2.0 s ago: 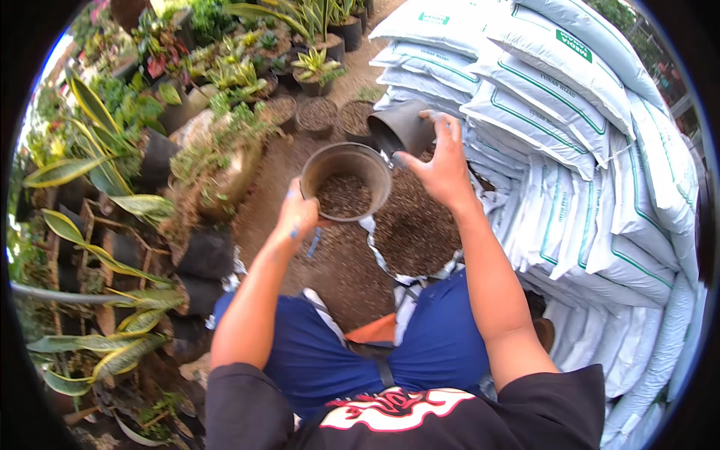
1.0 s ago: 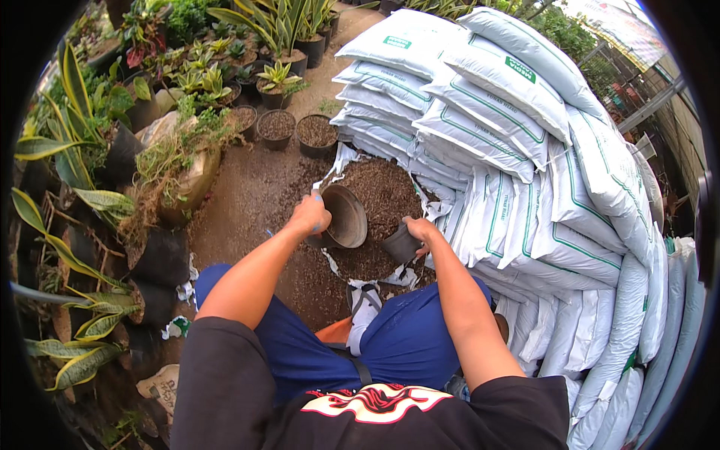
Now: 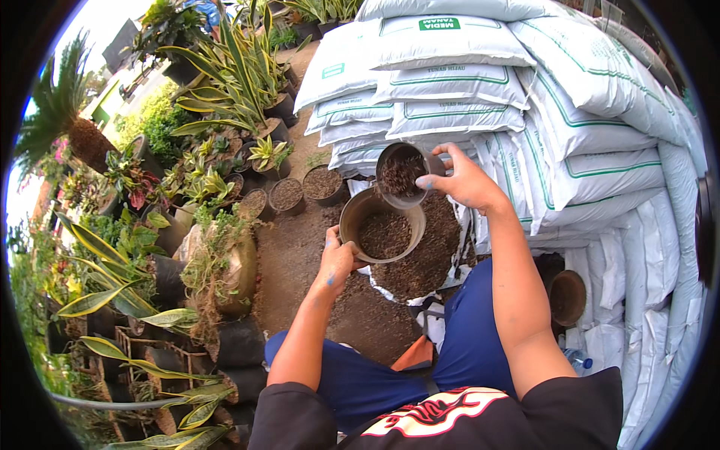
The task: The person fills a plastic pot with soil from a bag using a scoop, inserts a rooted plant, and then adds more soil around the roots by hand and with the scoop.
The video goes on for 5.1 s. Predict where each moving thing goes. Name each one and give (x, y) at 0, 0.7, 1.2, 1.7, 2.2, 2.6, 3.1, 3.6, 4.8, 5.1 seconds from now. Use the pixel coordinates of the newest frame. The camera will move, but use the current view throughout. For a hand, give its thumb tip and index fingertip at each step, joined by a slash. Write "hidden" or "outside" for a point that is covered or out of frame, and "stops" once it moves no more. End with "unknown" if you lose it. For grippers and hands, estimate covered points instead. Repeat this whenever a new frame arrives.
wide gray-brown plastic pot: (381, 227) (342, 228) (340, 234) (340, 237) (328, 243) (354, 247) (357, 248) (368, 238) (356, 224) (349, 220)
small black plastic scoop pot: (407, 174) (359, 187) (332, 191) (317, 196) (329, 204) (395, 193) (444, 215) (425, 216) (341, 186) (347, 185)
left hand: (356, 247)/(348, 228) (323, 253)/(314, 233) (318, 255)/(309, 238) (318, 255)/(311, 239) (307, 264)/(300, 247) (329, 265)/(325, 248) (335, 257)/(328, 245) (356, 239)/(342, 228) (339, 243)/(326, 235) (348, 246)/(335, 235)
right hand: (421, 181)/(435, 157) (371, 198)/(372, 159) (345, 210)/(346, 168) (337, 218)/(328, 177) (347, 222)/(337, 180) (397, 192)/(411, 161) (434, 212)/(450, 198) (416, 216)/(430, 202) (360, 210)/(349, 173) (363, 212)/(358, 173)

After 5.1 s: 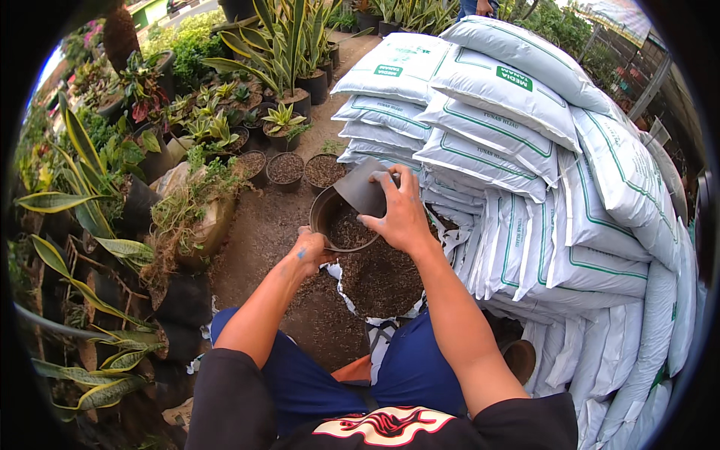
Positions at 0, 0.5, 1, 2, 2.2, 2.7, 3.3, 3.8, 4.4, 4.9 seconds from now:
wide gray-brown plastic pot: (344, 220) (349, 221) (355, 228) (343, 237) (348, 235) (350, 235) (354, 220) (356, 225) stops
small black plastic scoop pot: (363, 188) (378, 188) (430, 207) (418, 255) (418, 260) (416, 246) (415, 208) (400, 194) (396, 200) (399, 194)
right hand: (368, 220)/(379, 181) (380, 226)/(390, 183) (433, 209)/(451, 194) (417, 249)/(428, 246) (414, 245)/(425, 243) (418, 235)/(429, 232) (424, 205)/(437, 194) (407, 195)/(425, 180) (402, 203)/(426, 181) (396, 207)/(421, 186)

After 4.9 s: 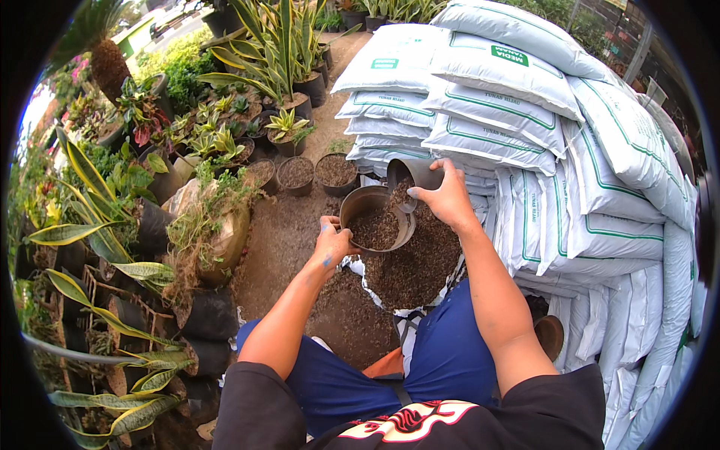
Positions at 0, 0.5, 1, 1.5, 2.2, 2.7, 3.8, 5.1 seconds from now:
wide gray-brown plastic pot: (376, 220) (378, 223) (385, 225) (376, 220) (373, 219) (380, 226) (361, 233) (370, 235)
small black plastic scoop pot: (413, 182) (404, 193) (404, 183) (393, 178) (385, 188) (393, 184) (462, 261) (441, 208)
left hand: (349, 232)/(342, 221) (351, 231)/(345, 221) (355, 232)/(349, 224) (353, 233)/(351, 219) (353, 231)/(350, 218) (359, 239)/(352, 221) (338, 242)/(332, 226) (342, 245)/(339, 225)
right hand: (411, 195)/(433, 172) (409, 195)/(431, 172) (401, 202)/(422, 173) (399, 202)/(415, 172) (397, 216)/(400, 184) (407, 218)/(412, 185) (453, 247)/(463, 252) (444, 200)/(446, 201)

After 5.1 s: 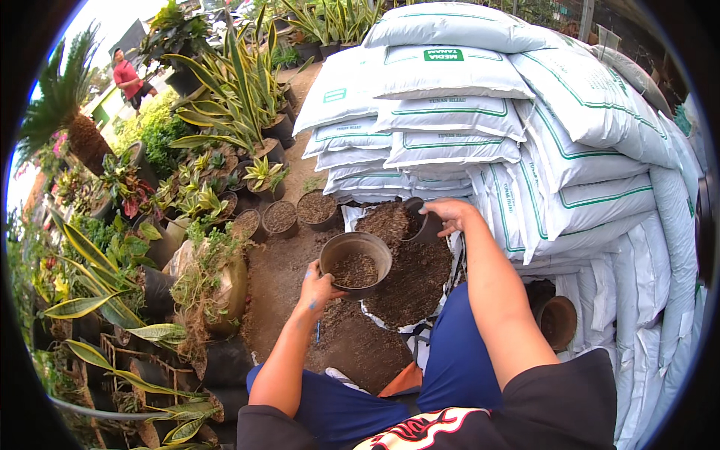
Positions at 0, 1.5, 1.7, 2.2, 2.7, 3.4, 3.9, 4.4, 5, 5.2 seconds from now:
wide gray-brown plastic pot: (356, 263) (334, 260) (333, 255) (322, 248) (323, 252) (344, 269) (345, 262) (355, 255) (358, 240) (355, 243)
small black plastic scoop pot: (420, 220) (323, 221) (314, 218) (316, 206) (311, 209) (419, 222) (420, 235) (415, 235) (372, 202) (364, 194)
left hand: (331, 278)/(326, 260) (307, 274)/(300, 256) (307, 269)/(299, 251) (305, 269)/(292, 253) (297, 265)/(289, 246) (315, 278)/(308, 262) (334, 262)/(320, 249) (364, 246)/(350, 229) (342, 252)/(331, 239) (339, 258)/(328, 243)
right hand: (420, 212)/(425, 212) (341, 232)/(346, 195) (336, 240)/(337, 200) (340, 231)/(340, 195) (338, 237)/(332, 198) (417, 217)/(435, 198) (420, 235)/(427, 223) (412, 235)/(418, 225) (380, 207)/(390, 183) (371, 204)/(381, 174)

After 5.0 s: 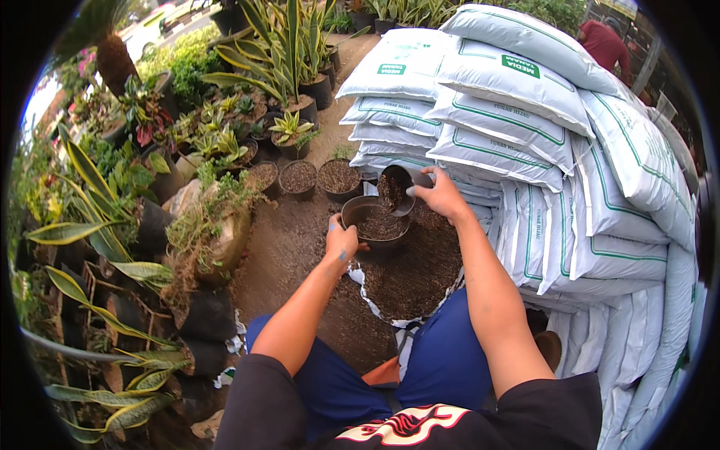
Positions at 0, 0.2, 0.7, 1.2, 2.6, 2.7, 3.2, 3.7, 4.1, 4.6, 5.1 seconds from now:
wide gray-brown plastic pot: (376, 223) (372, 224) (378, 219) (381, 219) (309, 294) stops
small black plastic scoop pot: (403, 188) (399, 179) (400, 168) (399, 177) (423, 232) stops
bunch of rooted green plant cuttings: hidden hidden hidden hidden hidden hidden hidden hidden (195, 271) (177, 245) (162, 242)
left hand: (357, 230)/(347, 214) (351, 236)/(344, 218) (353, 233)/(345, 213) (355, 229)/(350, 204) (290, 301)/(286, 281) (289, 291)/(288, 272) (237, 298)/(234, 260) (209, 280)/(202, 258) (201, 277)/(188, 264) (175, 253)/(174, 248) (149, 247)/(152, 245)
right hand: (408, 195)/(422, 174) (402, 190)/(419, 162) (405, 196)/(417, 159) (412, 207)/(416, 172) (336, 259)/(332, 237) (331, 260)/(326, 238) (306, 266)/(284, 256) (257, 271)/(245, 253) (232, 280)/(218, 262) (247, 262)/(237, 245) (261, 253)/(252, 235)

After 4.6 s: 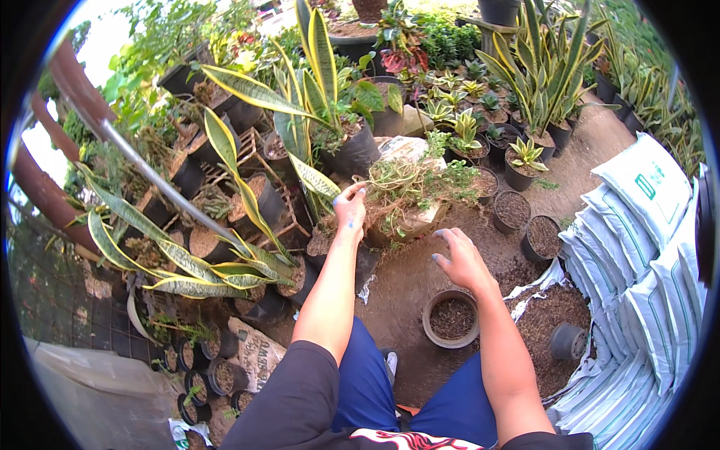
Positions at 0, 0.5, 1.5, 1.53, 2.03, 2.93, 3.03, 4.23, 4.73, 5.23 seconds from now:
bunch of rooted green plant cuttings: (371, 184) (364, 173) (349, 160) (358, 172) (373, 163) (515, 228) (514, 225) (484, 221) (534, 236) (534, 238)
left hand: (365, 190)/(366, 184) (346, 167)/(350, 167) (354, 167)/(357, 160) (358, 169)/(360, 163) (364, 161)/(369, 154) (481, 212)/(488, 223) (477, 207)/(483, 215) (481, 216)/(483, 208) (527, 246)/(529, 239) (523, 256)/(525, 241)
right hand: (438, 258)/(439, 236) (459, 262)/(462, 240) (462, 270)/(466, 245) (463, 271)/(467, 246) (490, 281)/(494, 258) (536, 244)/(534, 236) (543, 254)/(540, 246) (565, 266)/(565, 261) (533, 253)/(538, 245) (537, 261)/(533, 250)

